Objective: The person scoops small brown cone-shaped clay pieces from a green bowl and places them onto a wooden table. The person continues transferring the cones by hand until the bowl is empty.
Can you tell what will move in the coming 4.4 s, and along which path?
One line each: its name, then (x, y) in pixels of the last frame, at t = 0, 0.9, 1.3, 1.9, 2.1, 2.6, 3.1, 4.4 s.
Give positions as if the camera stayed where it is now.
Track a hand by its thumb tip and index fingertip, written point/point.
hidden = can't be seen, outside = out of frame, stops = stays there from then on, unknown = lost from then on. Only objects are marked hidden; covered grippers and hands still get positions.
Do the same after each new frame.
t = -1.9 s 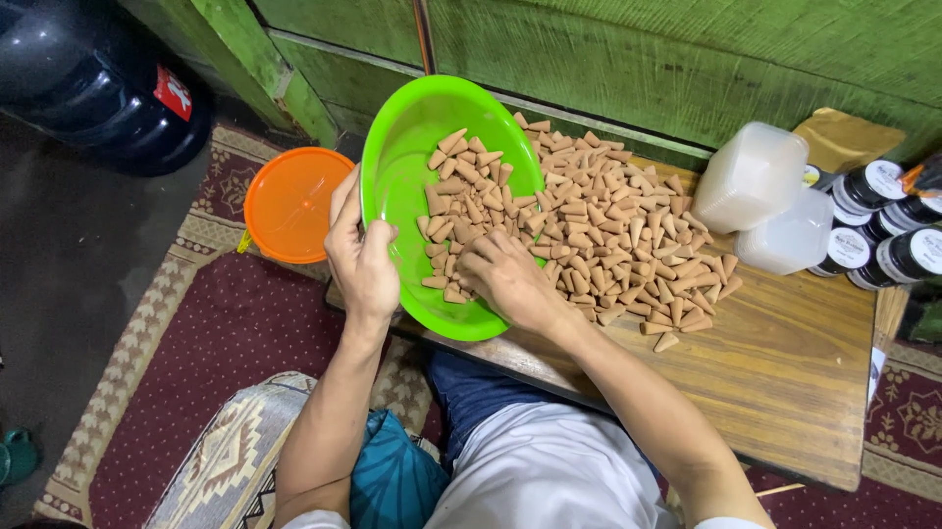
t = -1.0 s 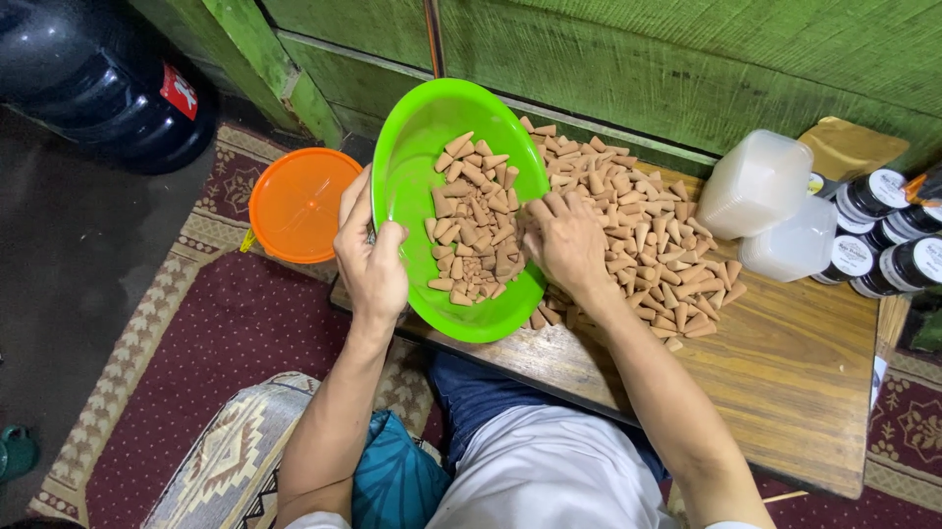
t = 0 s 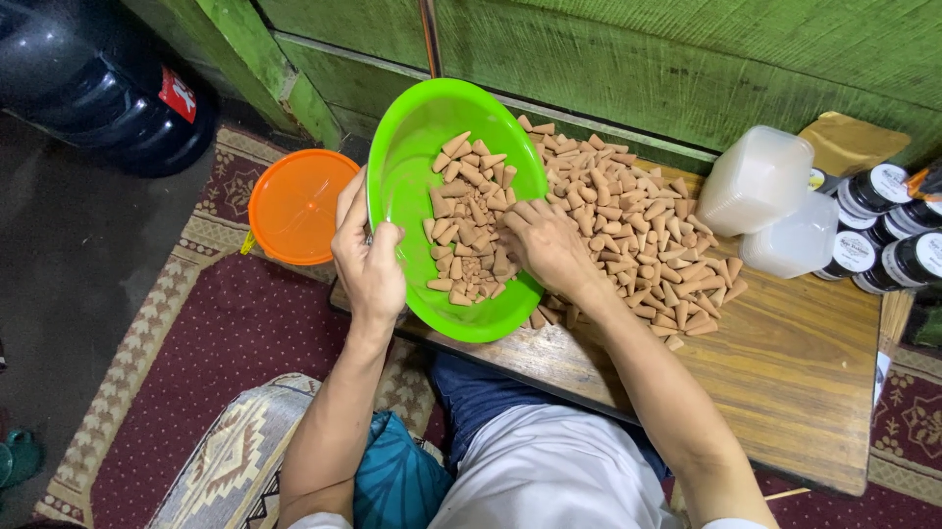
right hand: (503, 240)/(510, 236) (529, 237)/(516, 223) (535, 260)/(508, 229) (526, 273)/(504, 227) (530, 267)/(506, 228) (527, 245)/(508, 233) (525, 245)/(524, 243) (504, 246)/(512, 228)

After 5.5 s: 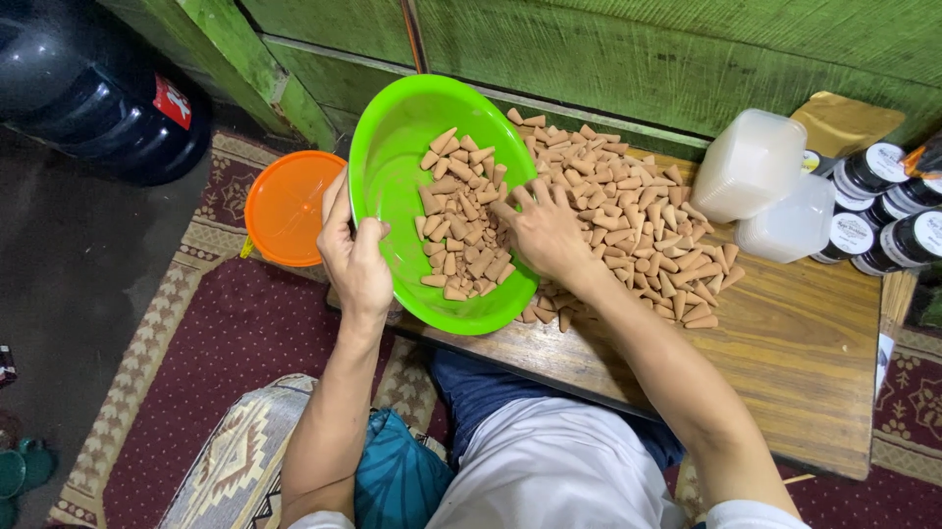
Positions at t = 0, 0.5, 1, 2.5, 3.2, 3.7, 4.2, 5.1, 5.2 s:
handful of brown clay cones: (515, 215) (511, 212) (507, 212) (479, 216) (475, 231) (462, 222) (438, 227) (558, 211) (593, 210)
right hand: (513, 235)/(500, 213) (509, 235)/(501, 214) (504, 239)/(497, 215) (479, 244)/(461, 201) (471, 260)/(463, 236) (459, 234)/(444, 220) (443, 249)/(410, 227) (532, 205)/(530, 194) (556, 207)/(562, 193)

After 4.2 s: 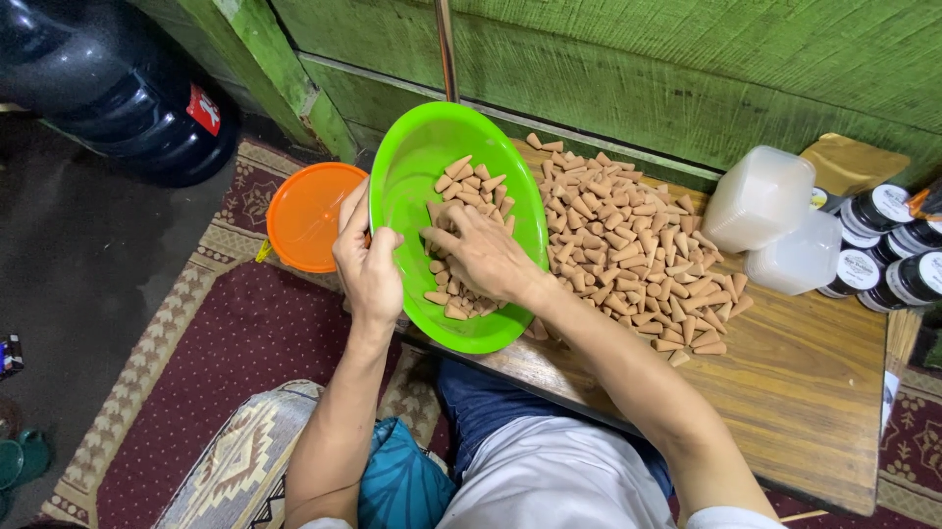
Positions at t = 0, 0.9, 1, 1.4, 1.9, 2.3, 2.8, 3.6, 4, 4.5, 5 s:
handful of brown clay cones: (453, 238) (571, 230) (605, 231) (503, 200) (477, 177) (480, 182) (493, 193) (577, 195) (476, 194) (487, 196) (525, 203)
right hand: (457, 260)/(427, 237) (546, 222)/(544, 212) (568, 226)/(575, 213) (491, 215)/(495, 184) (477, 207)/(456, 165) (473, 210)/(464, 173) (481, 194)/(476, 184) (537, 199)/(548, 178) (463, 206)/(469, 181) (476, 210)/(475, 184) (514, 215)/(511, 188)

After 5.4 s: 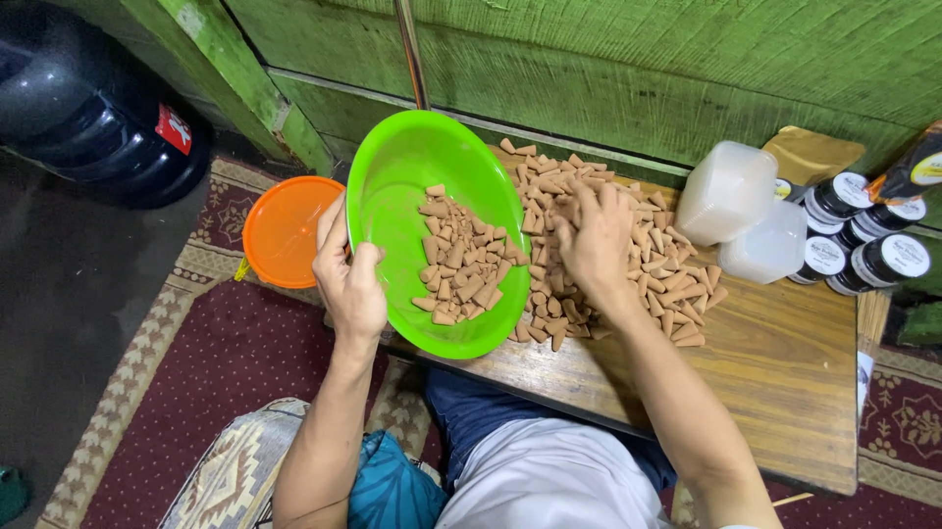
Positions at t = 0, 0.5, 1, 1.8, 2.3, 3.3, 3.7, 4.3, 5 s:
handful of brown clay cones: (586, 210) (488, 230) (508, 230) (505, 253) (506, 258) (553, 243) (528, 259) (489, 285) (470, 283)
right hand: (550, 221)/(560, 188) (479, 245)/(473, 227) (502, 252)/(499, 234) (497, 270)/(500, 262) (497, 284)/(503, 269) (532, 256)/(547, 245) (500, 271)/(510, 255) (478, 316)/(487, 290) (457, 297)/(460, 282)

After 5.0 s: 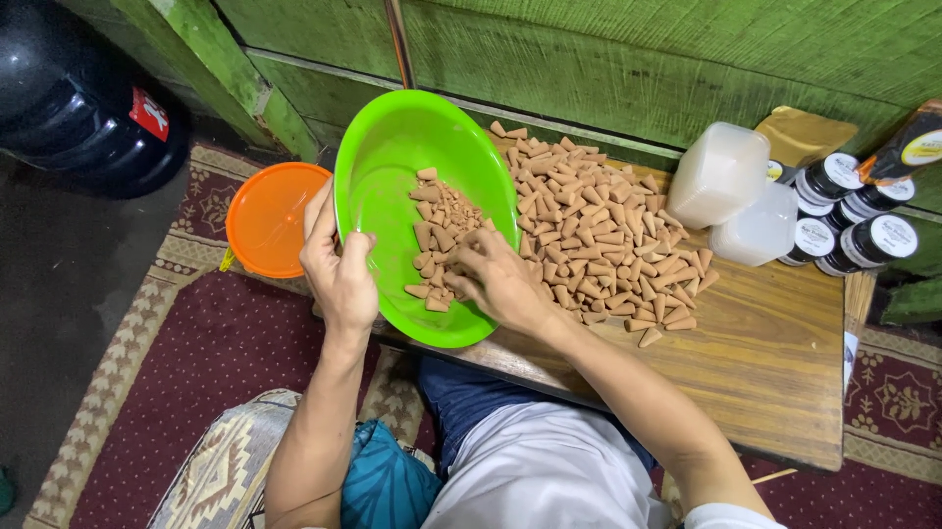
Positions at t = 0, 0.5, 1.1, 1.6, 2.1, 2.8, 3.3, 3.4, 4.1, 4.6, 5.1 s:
handful of brown clay cones: (462, 269) (457, 272) (575, 231) (540, 245) (509, 258) (475, 251) (496, 250) (495, 251) (490, 252) (482, 254) (478, 250)
right hand: (449, 283)/(452, 268) (444, 299)/(448, 276) (540, 236)/(550, 217) (504, 276)/(510, 261) (509, 276)/(502, 257) (471, 264)/(467, 237) (495, 267)/(488, 257) (494, 268)/(490, 259) (486, 273)/(485, 259) (478, 260)/(472, 252) (476, 256)/(464, 254)

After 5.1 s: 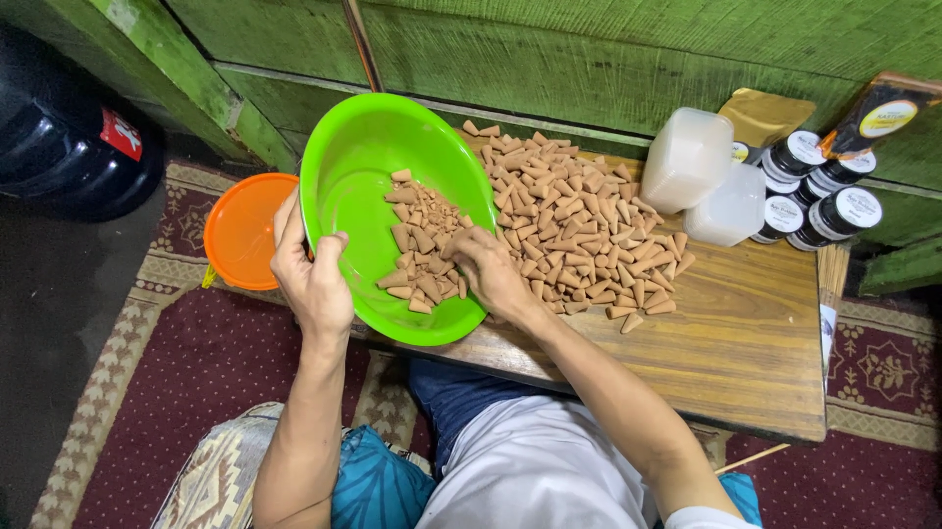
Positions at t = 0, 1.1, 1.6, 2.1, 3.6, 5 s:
handful of brown clay cones: (458, 253) (452, 251) (563, 203) (474, 273) (476, 222) (471, 224)
right hand: (456, 259)/(444, 257) (452, 280)/(449, 268) (523, 218)/(532, 203) (465, 289)/(470, 277) (481, 232)/(476, 225) (467, 226)/(461, 216)

